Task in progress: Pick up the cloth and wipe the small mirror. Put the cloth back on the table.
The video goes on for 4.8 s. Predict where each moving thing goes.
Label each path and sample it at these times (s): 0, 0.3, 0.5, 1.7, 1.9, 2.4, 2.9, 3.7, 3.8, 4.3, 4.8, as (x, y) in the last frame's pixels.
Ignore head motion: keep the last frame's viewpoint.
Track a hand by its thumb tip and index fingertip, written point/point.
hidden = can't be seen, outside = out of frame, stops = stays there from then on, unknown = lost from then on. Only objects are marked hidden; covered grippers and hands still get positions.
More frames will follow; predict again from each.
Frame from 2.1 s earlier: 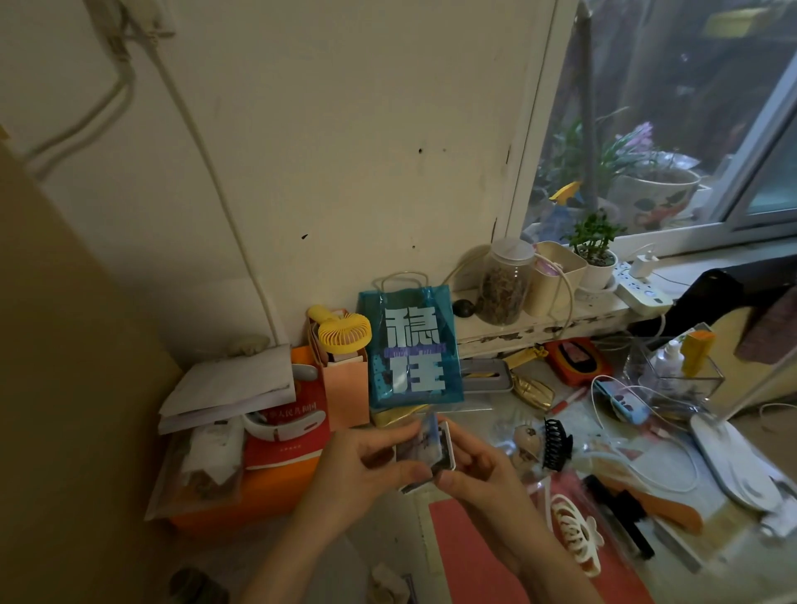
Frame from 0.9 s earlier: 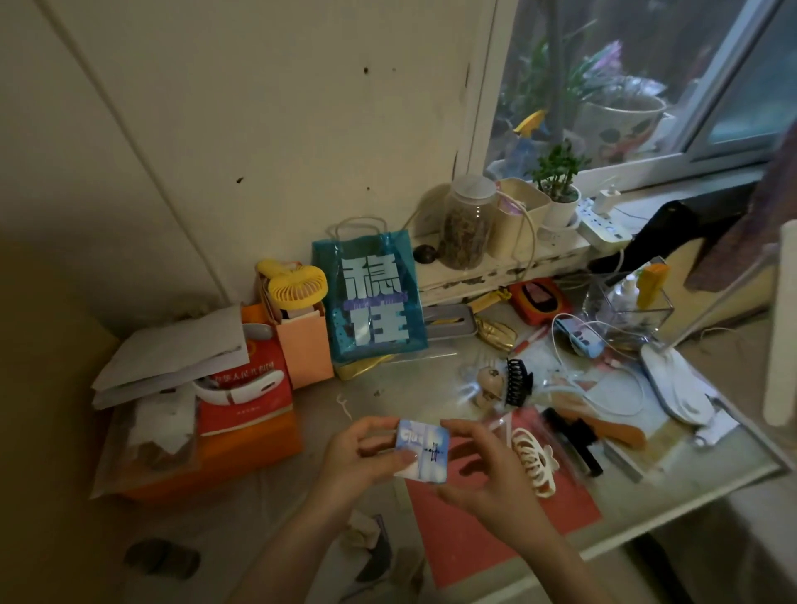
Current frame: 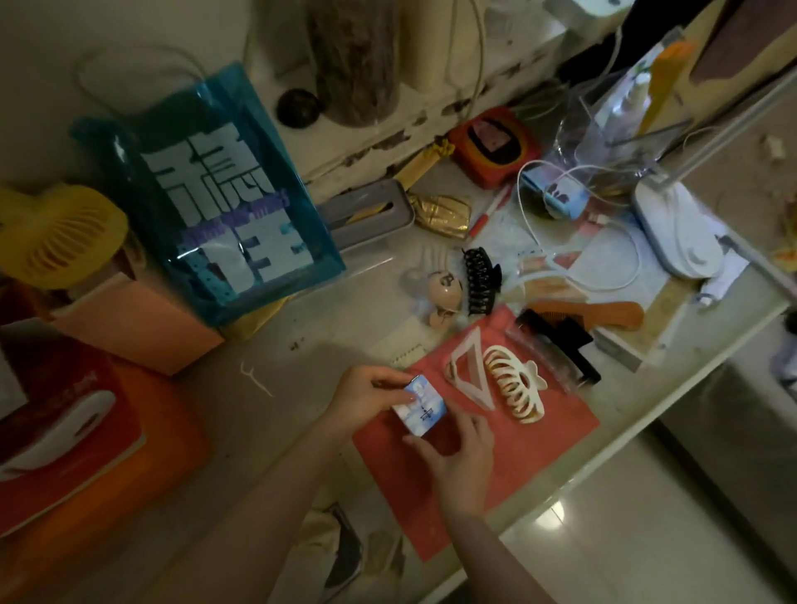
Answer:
small beige cloth: (316, 536) (316, 536) (316, 536) (321, 530) (313, 537) outside outside outside outside outside outside
left hand: (411, 402)/(414, 382) (420, 399)/(423, 377) (423, 402)/(426, 379) (321, 542)/(312, 521) (309, 545)/(302, 531) outside/(248, 593) outside outside outside outside outside
right hand: (403, 436)/(440, 403) (410, 431)/(447, 400) (411, 434)/(448, 404) (369, 545)/(375, 494) (344, 549)/(348, 504) outside/(275, 598) outside outside outside outside outside

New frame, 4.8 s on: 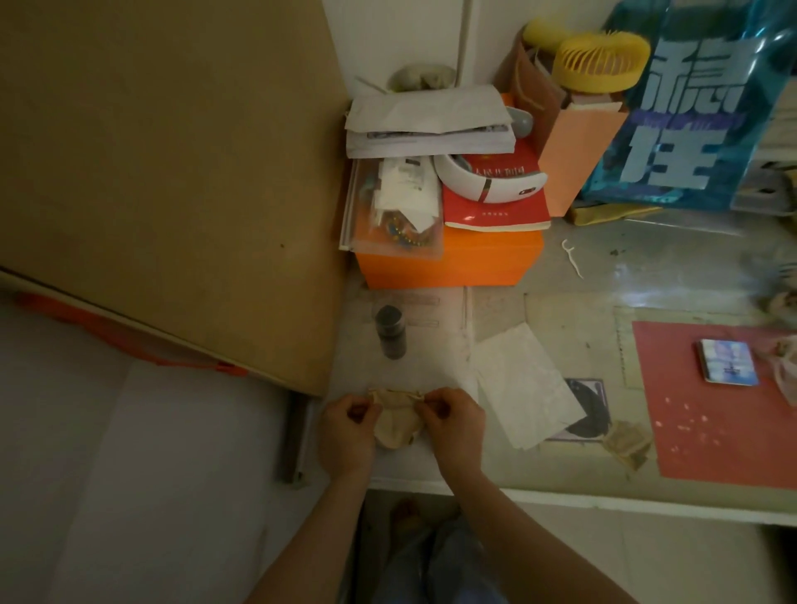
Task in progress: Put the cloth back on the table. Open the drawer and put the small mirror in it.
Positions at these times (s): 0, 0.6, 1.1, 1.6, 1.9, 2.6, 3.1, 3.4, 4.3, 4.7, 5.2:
grey desk drawer: hidden hidden (418, 481) (418, 481) (418, 481) (414, 480) (414, 517) (409, 542) (401, 590) (399, 586) (407, 580)
left hand: (379, 404)/(374, 406) (404, 482)/(387, 433) outside/(392, 558) (415, 503)/(393, 479) (408, 481)/(388, 460) (401, 472)/(400, 471) (399, 516)/(399, 520) (390, 544)/(350, 526) (367, 595)/(291, 581) (376, 599)/(291, 592) outside/(446, 574)
right hand: (421, 399)/(421, 399) (457, 490)/(470, 439) outside/(486, 547) (452, 534)/(459, 488) (444, 494)/(449, 460) (473, 492)/(477, 484) (477, 533)/(486, 513) (487, 561)/(487, 555) outside outside outside/(581, 575)

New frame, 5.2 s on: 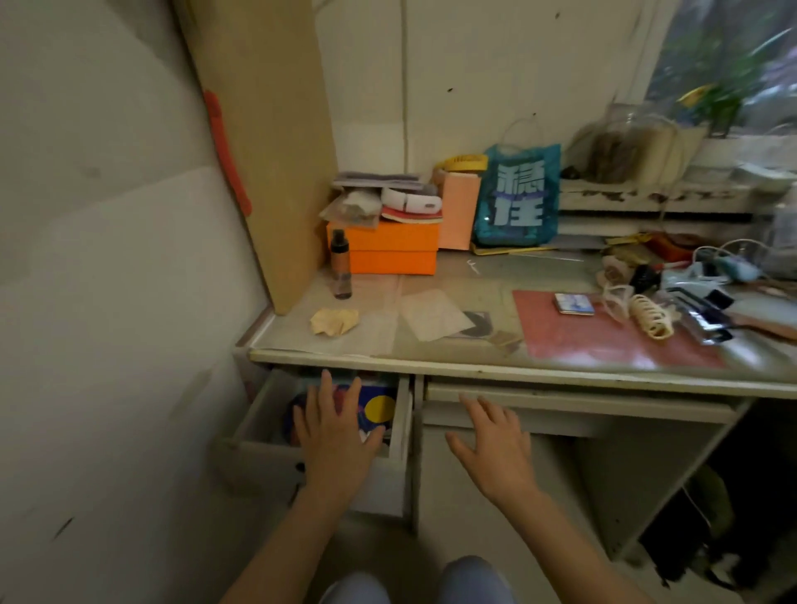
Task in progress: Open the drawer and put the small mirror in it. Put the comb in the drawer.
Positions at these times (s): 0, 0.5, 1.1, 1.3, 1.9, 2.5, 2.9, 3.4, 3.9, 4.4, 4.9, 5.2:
small blue-and-white compact mirror: (574, 304) (574, 304) (581, 300) (577, 297) (492, 323) (339, 414) (330, 412) (327, 429) (321, 428) (318, 423) hidden hidden
left hand: (384, 417)/(355, 368) (543, 327)/(534, 285) (594, 311)/(583, 290) (585, 311)/(580, 285) (499, 337)/(497, 311) (333, 434)/(345, 393) (325, 433)/(336, 401) (324, 446)/(335, 419) (325, 442)/(332, 413) (344, 378)/(341, 360) (519, 291)/(516, 268) (608, 273)/(610, 250)
right hand: (448, 424)/(463, 383) (577, 336)/(591, 296) (602, 292)/(610, 265) (598, 302)/(609, 266) (499, 346)/(497, 309) (342, 436)/(349, 398) (334, 428)/(342, 401) (349, 433)/(341, 423) (340, 433)/(338, 412) (376, 386)/(376, 363) (557, 308)/(562, 276) (634, 288)/(642, 266)

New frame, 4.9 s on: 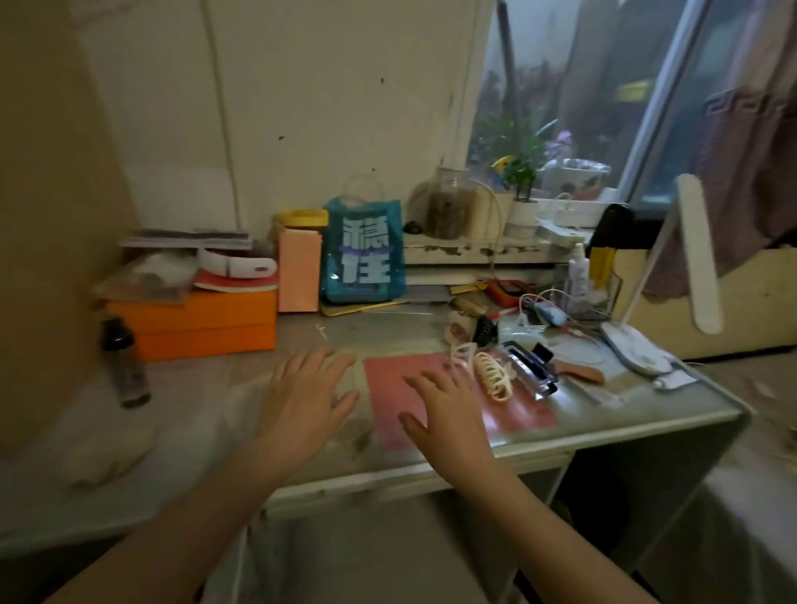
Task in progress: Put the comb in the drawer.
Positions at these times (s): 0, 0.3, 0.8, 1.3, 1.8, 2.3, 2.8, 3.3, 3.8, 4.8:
brown wooden comb: (573, 370) (573, 370) (573, 370) (568, 355) (575, 347) (565, 297) (400, 291) (145, 477) (94, 602) outside
left hand: (357, 390)/(353, 358) (451, 345)/(450, 320) (522, 329)/(516, 327) (566, 339)/(558, 330) (575, 341)/(563, 325) (555, 305)/(551, 289) (386, 300)/(382, 273) (101, 495)/(112, 469) outside/(53, 591) outside
right hand: (400, 405)/(403, 364) (474, 360)/(479, 335) (558, 351)/(564, 333) (569, 368)/(571, 353) (582, 356)/(581, 349) (574, 305)/(574, 294) (417, 317)/(415, 288) (170, 495)/(190, 464) outside/(149, 569) outside/(157, 578)

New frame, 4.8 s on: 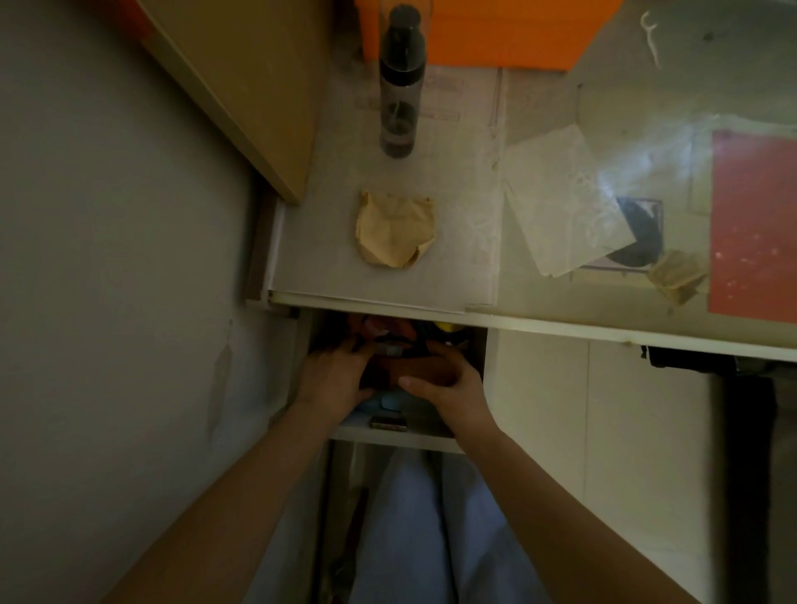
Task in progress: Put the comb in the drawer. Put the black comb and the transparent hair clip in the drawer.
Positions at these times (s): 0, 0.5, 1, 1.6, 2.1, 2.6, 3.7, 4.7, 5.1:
brown wooden comb: (405, 371) (404, 373) (432, 374) stops
left hand: (378, 386)/(376, 342) (383, 394)/(374, 356) (418, 397)/(412, 340) outside outside outside outside outside outside
right hand: (399, 382)/(424, 343) (406, 391)/(425, 347) (484, 413)/(493, 353) outside outside outside outside outside outside

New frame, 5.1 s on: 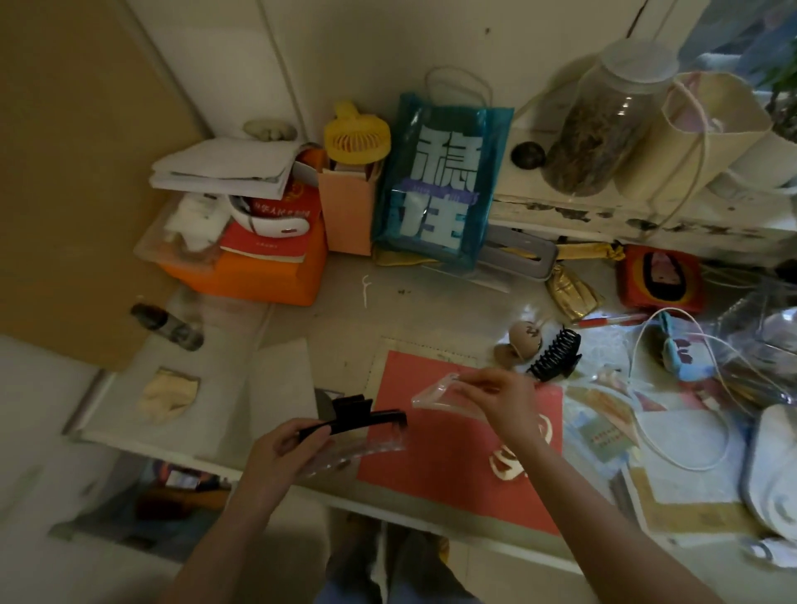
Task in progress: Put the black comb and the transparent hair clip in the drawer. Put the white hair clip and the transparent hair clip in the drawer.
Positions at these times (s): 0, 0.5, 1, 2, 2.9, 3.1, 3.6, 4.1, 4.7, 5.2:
large black and clear hair clip: (352, 430) (159, 472) (49, 512) (65, 518) (141, 512) (151, 517) (151, 519) (149, 518) hidden hidden
transparent triangular hair clip: (446, 396) (292, 471) (186, 502) (205, 508) hidden hidden hidden hidden hidden hidden
left hand: (326, 431)/(333, 429) (112, 492)/(123, 484) outside/(5, 526) (17, 531)/(32, 525) (129, 513)/(128, 499) (138, 514)/(145, 501) (138, 525)/(156, 492) (112, 542)/(150, 487) (153, 524)/(175, 478) (376, 492)/(393, 429)
right hand: (452, 386)/(456, 377) (271, 478)/(275, 470) (153, 505)/(158, 500) (156, 514)/(166, 506) (133, 543)/(164, 509) (130, 546)/(177, 509) (127, 552)/(168, 508) (121, 553)/(186, 504) (197, 552)/(238, 496) (412, 553)/(457, 501)

